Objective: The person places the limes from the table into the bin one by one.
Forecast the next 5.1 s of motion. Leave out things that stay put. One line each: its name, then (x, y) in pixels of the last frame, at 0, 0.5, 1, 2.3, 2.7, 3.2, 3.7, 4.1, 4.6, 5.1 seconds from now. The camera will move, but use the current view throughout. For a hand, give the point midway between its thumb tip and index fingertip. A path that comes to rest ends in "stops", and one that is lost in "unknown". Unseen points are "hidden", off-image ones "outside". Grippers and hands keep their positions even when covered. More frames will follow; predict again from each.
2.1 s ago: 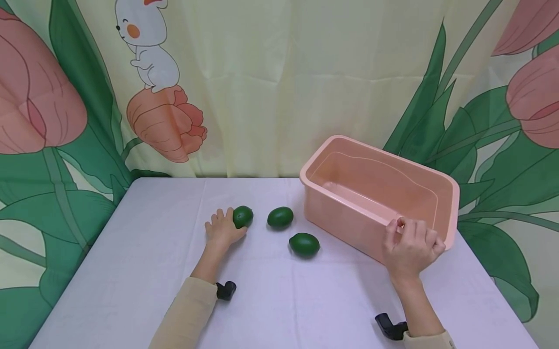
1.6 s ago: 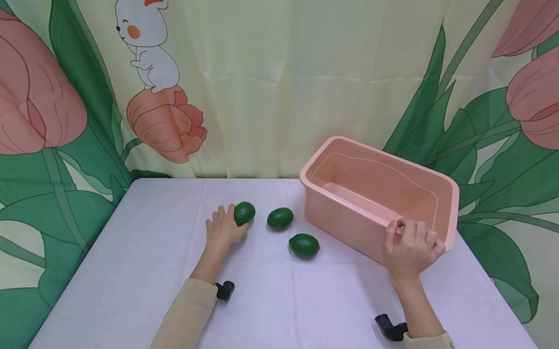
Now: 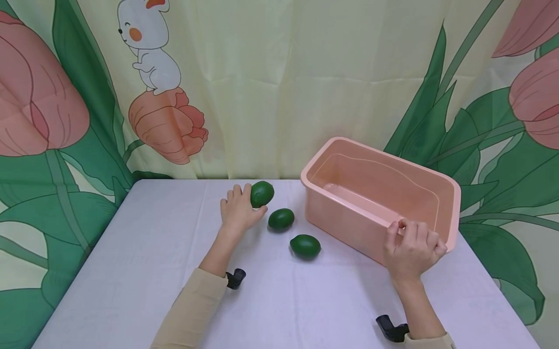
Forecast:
green lime: (261, 194) (271, 188) (279, 182) (310, 175) (321, 174) (335, 174) (344, 174) (349, 174) (356, 177) (364, 180)
left hand: (260, 198) (270, 192) (278, 188) (310, 180) (321, 179) (334, 177) (343, 177) (349, 177) (356, 180) (364, 183)

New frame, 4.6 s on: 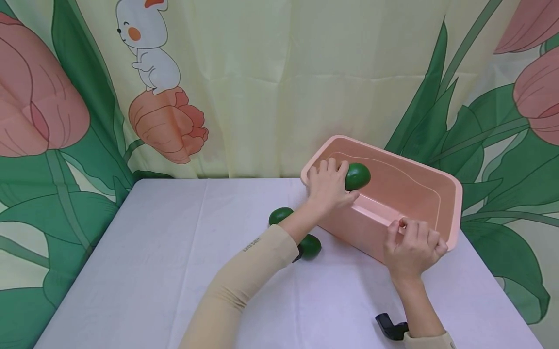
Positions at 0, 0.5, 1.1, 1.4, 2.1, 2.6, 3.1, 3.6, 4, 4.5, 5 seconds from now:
green lime: (356, 176) (365, 180) (372, 183) (374, 184) (379, 183) (376, 184) (392, 212) stops
left hand: (356, 179) (364, 181) (371, 185) (374, 185) (378, 186) (376, 188) (376, 187) (377, 185) (374, 183) (361, 181) (345, 188)

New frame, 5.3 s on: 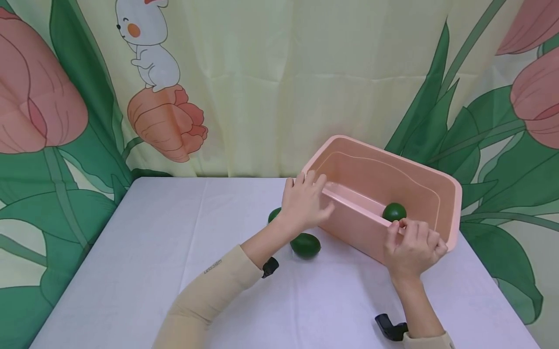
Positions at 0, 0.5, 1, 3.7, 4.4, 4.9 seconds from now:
left hand: (331, 193) (308, 197) (296, 208) (279, 221) stops

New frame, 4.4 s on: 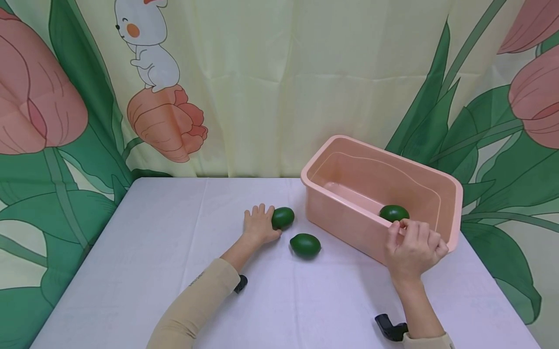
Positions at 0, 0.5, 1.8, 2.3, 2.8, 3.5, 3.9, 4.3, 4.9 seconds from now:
green lime: (283, 218) (283, 218) (282, 212) (280, 204) (277, 193) (280, 176) (287, 168) (294, 163) (307, 161)
left hand: (279, 221) (280, 221) (280, 216) (277, 209) (274, 197) (277, 183) (284, 175) (292, 170) (305, 166)

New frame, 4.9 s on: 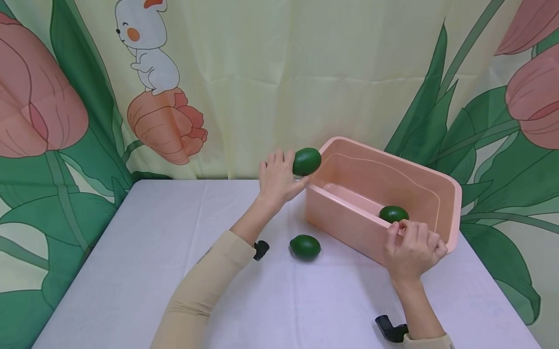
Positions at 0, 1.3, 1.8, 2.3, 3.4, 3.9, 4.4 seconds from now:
green lime: (306, 162) (342, 163) (350, 166) (357, 169) (366, 171) (367, 173) (369, 176)
left hand: (304, 167) (340, 166) (348, 167) (355, 171) (365, 173) (366, 174) (368, 178)

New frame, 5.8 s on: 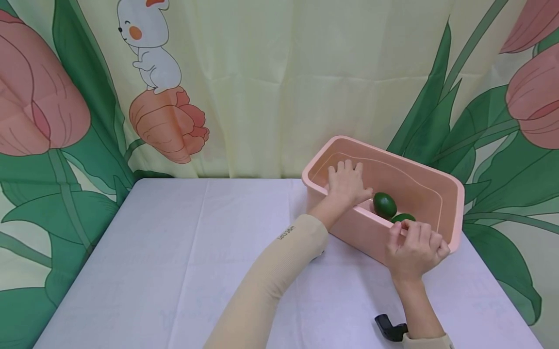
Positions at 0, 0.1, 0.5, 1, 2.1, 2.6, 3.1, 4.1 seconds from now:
left hand: (370, 178) (370, 178) (370, 176) (372, 176) (353, 202) (339, 211) (322, 224) (308, 241)

